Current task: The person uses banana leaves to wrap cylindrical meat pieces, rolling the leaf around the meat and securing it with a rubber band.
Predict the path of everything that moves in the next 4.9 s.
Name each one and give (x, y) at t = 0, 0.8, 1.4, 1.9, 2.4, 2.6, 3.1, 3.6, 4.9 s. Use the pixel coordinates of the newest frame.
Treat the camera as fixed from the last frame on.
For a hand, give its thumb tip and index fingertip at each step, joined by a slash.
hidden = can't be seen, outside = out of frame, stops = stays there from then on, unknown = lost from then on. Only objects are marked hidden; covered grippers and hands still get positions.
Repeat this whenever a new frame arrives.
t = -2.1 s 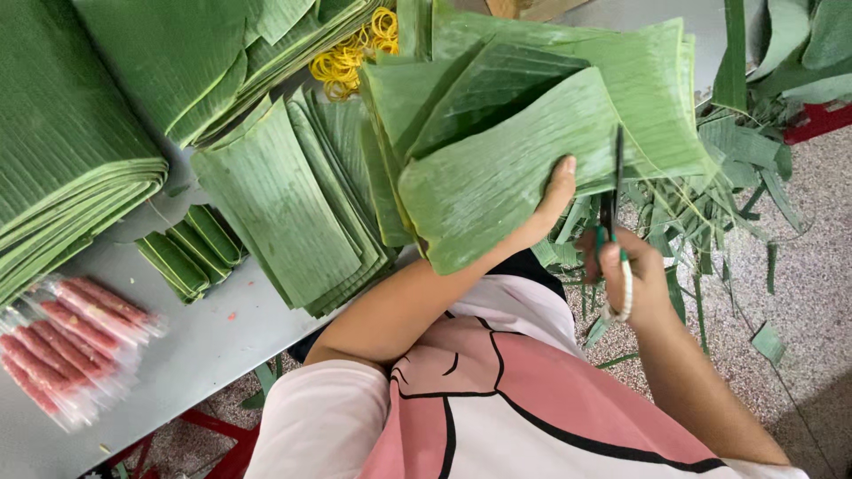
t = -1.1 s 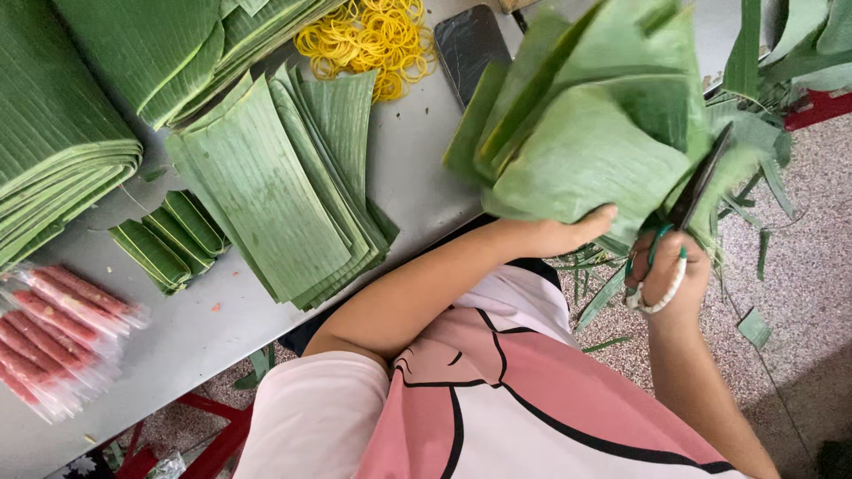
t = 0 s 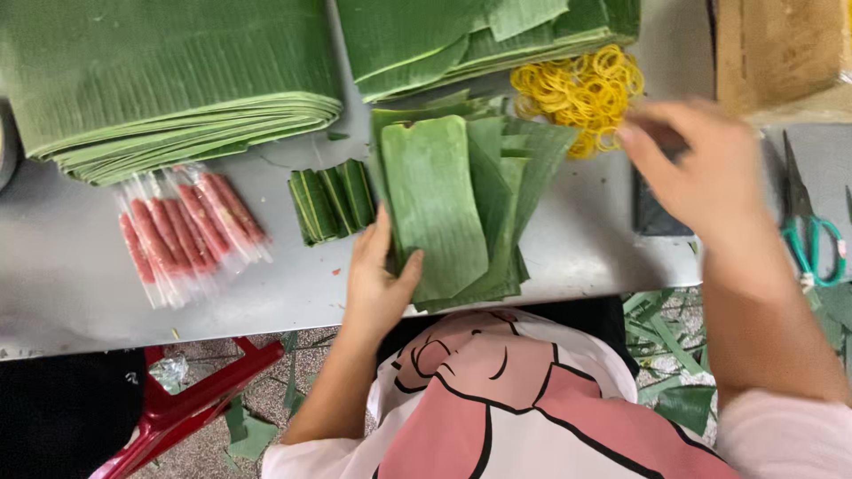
bunch of cut banana leaf pieces: (450, 202) (411, 207) stops
banana leaf wrapper strip: (606, 16) outside outside outside outside (160, 143) (275, 408) outside outside
broad banana leaf sheets: (413, 37) (408, 5) (421, 1) (229, 55) (188, 79) stops
left hand: (418, 257)/(380, 198) (422, 76)/outside (410, 40)/outside (201, 109)/(170, 95) (447, 52)/outside (388, 24)/outside (187, 67)/(139, 31) (431, 93)/(432, 49) outside

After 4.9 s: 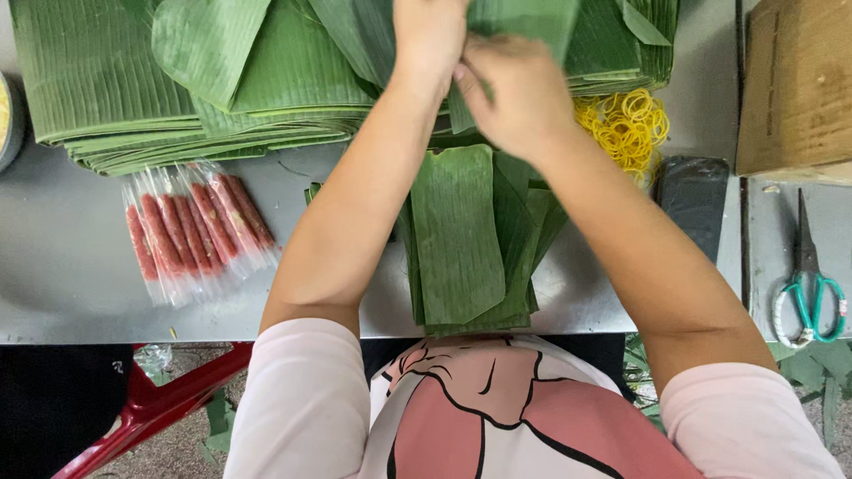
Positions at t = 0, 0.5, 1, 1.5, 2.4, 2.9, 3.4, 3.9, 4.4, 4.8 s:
banana leaf wrapper strip: (523, 27) (513, 85) (500, 167) (497, 256) (564, 319) (525, 296) (432, 241) (491, 189) (494, 201) (494, 201)
pink meat stick in plastic: hidden hidden hidden hidden hidden hidden (273, 186) (258, 180) (442, 243) (493, 249)

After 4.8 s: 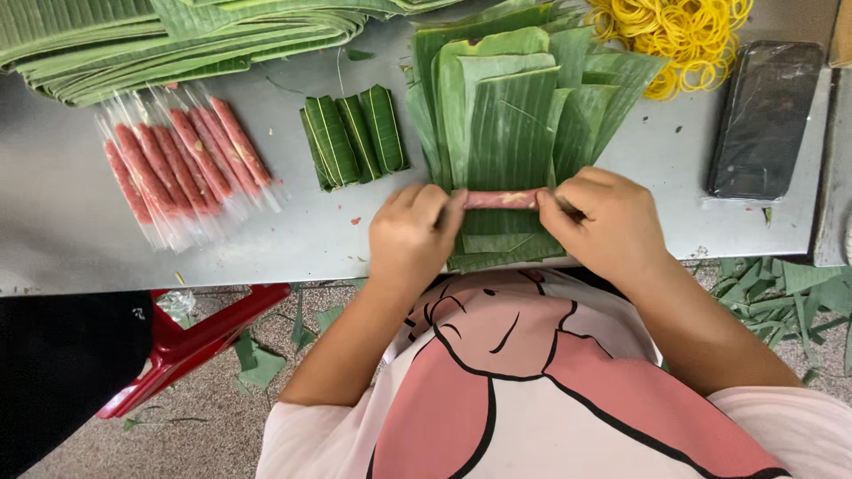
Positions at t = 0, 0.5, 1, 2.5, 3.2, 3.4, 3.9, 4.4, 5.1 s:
banana leaf wrapper strip: (510, 146) (514, 140) (510, 132) (503, 175) (508, 160) (502, 135) (495, 104) (487, 147) (517, 184)
pink meat stick in plastic: (502, 200) (512, 186) hidden hidden hidden hidden hidden hidden hidden
left hand: (462, 197)/(444, 207) (494, 204)/(495, 180) (497, 173)/(485, 152) (492, 167)/(496, 149) (500, 172)/(492, 149) (493, 152)/(487, 126) (505, 131)/(481, 57) (515, 185)/(504, 135) (532, 251)/(512, 138)
right hand: (543, 200)/(560, 209) (524, 204)/(517, 174) (526, 180)/(518, 158) (525, 190)/(518, 166) (521, 183)/(513, 146) (519, 155)/(510, 125) (532, 129)/(522, 76) (525, 197)/(526, 136) (528, 250)/(532, 155)

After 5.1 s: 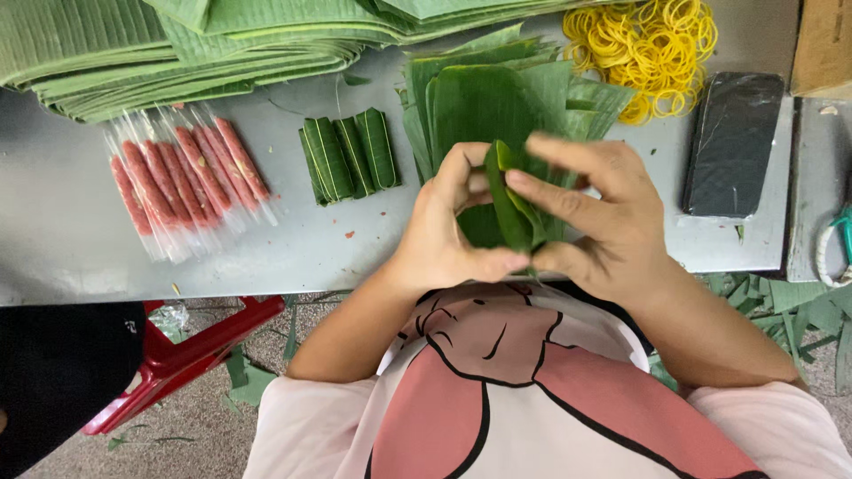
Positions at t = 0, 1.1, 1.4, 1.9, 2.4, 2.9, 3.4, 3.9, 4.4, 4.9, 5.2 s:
banana leaf wrapper strip: (511, 200) (537, 254) (541, 235) (537, 246) (528, 220) (503, 213) (488, 186) (490, 242) (490, 250) (338, 155) (347, 157)
yellow rubber band: hidden hidden hidden hidden (645, 103) (519, 179) (516, 191) (532, 193) (531, 242) hidden hidden
left hand: (526, 262)/(506, 157) (522, 289)/(549, 198) (508, 230)/(553, 192) (533, 288)/(533, 198) (531, 279)/(513, 161) (504, 267)/(491, 159) (478, 218)/(501, 139) (523, 276)/(465, 186) (496, 323)/(506, 189) (365, 211)/(347, 130) (379, 203)/(364, 133)
right hand: (522, 261)/(525, 173) (560, 216)/(533, 208) (560, 220)/(538, 201) (623, 131)/(634, 119) (652, 117)/(656, 102) (561, 198)/(546, 203) (512, 263)/(510, 239) (526, 232)/(497, 170) (534, 197)/(502, 211) outside outside

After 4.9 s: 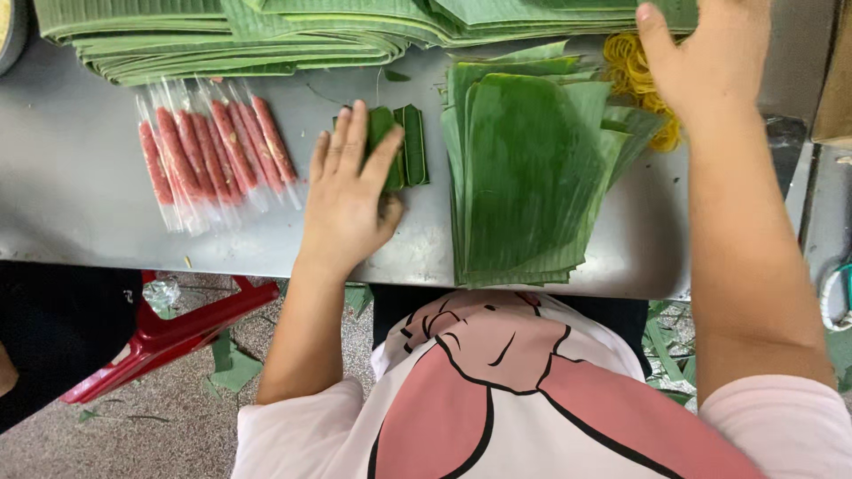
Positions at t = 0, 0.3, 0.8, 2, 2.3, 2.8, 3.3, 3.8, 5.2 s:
pink meat stick in plastic: hidden hidden (284, 143) (284, 143) (284, 143) (284, 143) (284, 143) (284, 143) (406, 166)
long banana leaf strip: hidden (710, 17) (361, 93) (481, 119) (524, 242) (541, 228) (453, 121) (581, 251) (534, 166)
left hand: (397, 205)/(395, 122) (416, 198)/(415, 128) (405, 125)/(420, 73) (457, 173)/(459, 149) (483, 137)/(530, 148) (534, 205)/(553, 193) (397, 88)/(423, 76) (554, 275)/(550, 238) (413, 196)/(409, 149)
right hand: (656, 28)/outside (703, 38)/(716, 13) (533, 265)/(525, 223) (573, 181)/(649, 115) (581, 231)/(551, 208) (619, 171)/(620, 166) (633, 208)/(628, 192) (630, 214)/(613, 199) (517, 235)/(510, 201)

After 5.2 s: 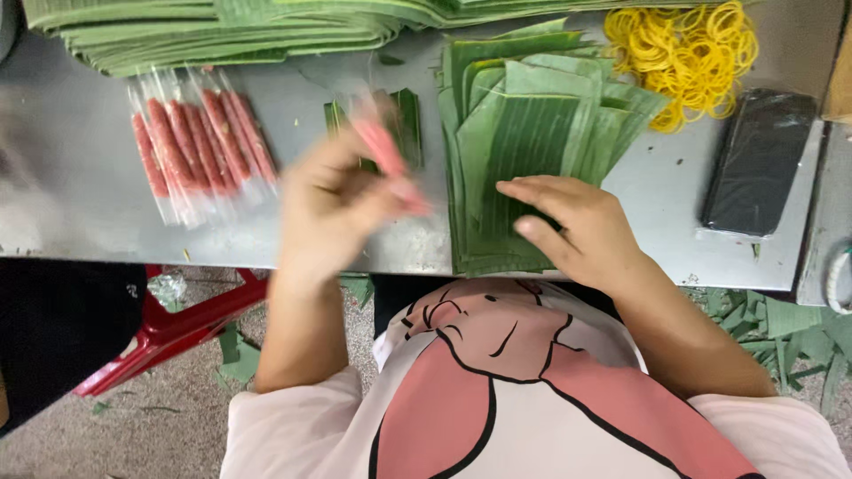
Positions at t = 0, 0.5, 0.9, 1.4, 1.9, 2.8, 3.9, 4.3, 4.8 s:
pink meat stick in plastic: (386, 157) (533, 200) (531, 198) hidden hidden hidden hidden hidden hidden
long banana leaf strip: (530, 153) (542, 148) (539, 149) (540, 146) (539, 147) (526, 174) (525, 156) (528, 131) (527, 97)
pale angled banana leaf piece: (479, 140) (479, 140) (479, 140) (479, 140) (479, 140) (479, 140) (559, 99) (567, 90) (565, 88)
left hand: (402, 187)/(398, 138) (486, 186)/(494, 207) (515, 209)/(503, 194) (521, 187)/(519, 169) (512, 194)/(512, 172) (492, 251)/(517, 233) (520, 167)/(516, 148) (514, 143)/(511, 122) (530, 133)/(507, 63)
right hand: (512, 225)/(506, 190) (570, 204)/(571, 220) (538, 221)/(550, 198) (548, 210)/(550, 184) (554, 187)/(547, 162) (548, 215)/(533, 184) (539, 175)/(536, 149) (542, 147)/(540, 123) (566, 139)/(572, 76)

